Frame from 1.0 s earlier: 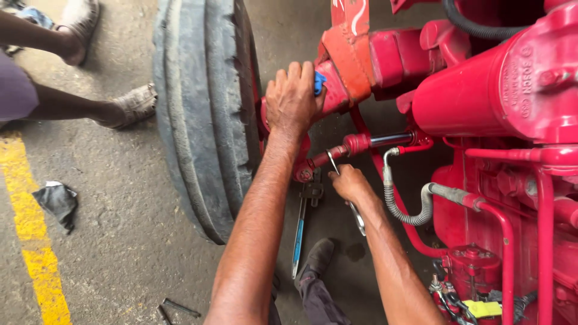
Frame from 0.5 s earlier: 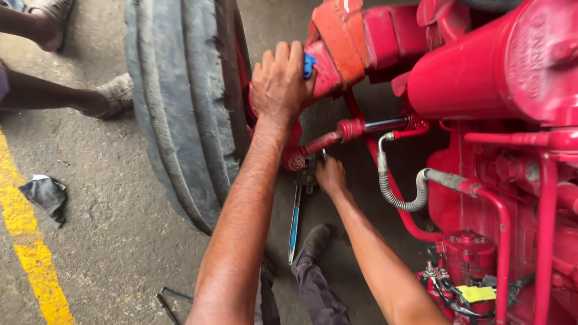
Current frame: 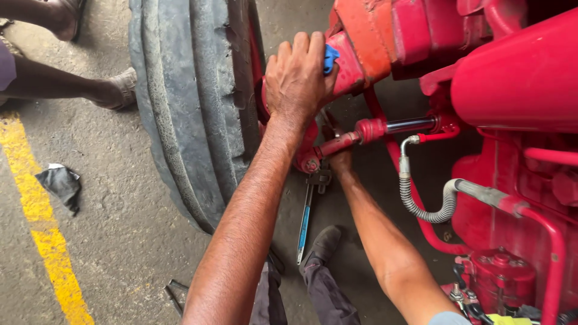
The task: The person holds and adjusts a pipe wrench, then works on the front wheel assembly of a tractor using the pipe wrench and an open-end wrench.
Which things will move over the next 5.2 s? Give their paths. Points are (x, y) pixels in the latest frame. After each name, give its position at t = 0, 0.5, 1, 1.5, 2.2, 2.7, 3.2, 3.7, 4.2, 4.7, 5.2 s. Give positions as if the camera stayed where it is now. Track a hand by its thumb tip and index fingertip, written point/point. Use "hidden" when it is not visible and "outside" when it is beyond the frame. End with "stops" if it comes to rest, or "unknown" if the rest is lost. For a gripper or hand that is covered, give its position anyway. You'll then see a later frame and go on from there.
silver open-end wrench: (332, 132) (342, 156) (363, 200) (343, 160) (337, 139) (352, 184) (356, 185) (345, 163) (341, 160) (342, 160) (341, 165)
right hand: (324, 133)/(327, 116) (331, 150)/(335, 150) (344, 175)/(350, 182) (334, 158)/(334, 154) (325, 130)/(325, 122) (339, 163)/(343, 160) (342, 164)/(347, 160) (340, 159)/(343, 160) (337, 158)/(338, 159) (335, 157)/(337, 159) (336, 167)/(335, 170)

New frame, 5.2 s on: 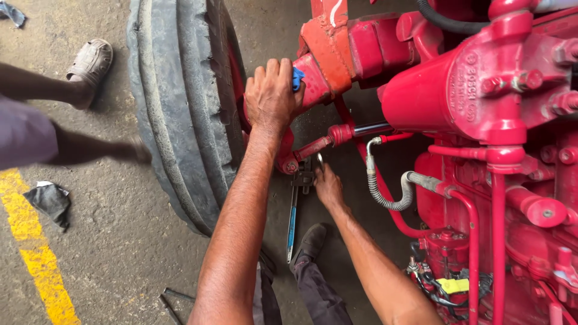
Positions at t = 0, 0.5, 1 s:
silver open-end wrench: (322, 168) (325, 208) (318, 200)
blue cloth: (297, 79) (285, 83) (297, 257)
left hand: (300, 84)/(285, 71) (288, 84)/(285, 75) (297, 231)/(299, 225)
right hand: (318, 170)/(317, 172) (315, 202)/(313, 200) (316, 204)/(313, 202)

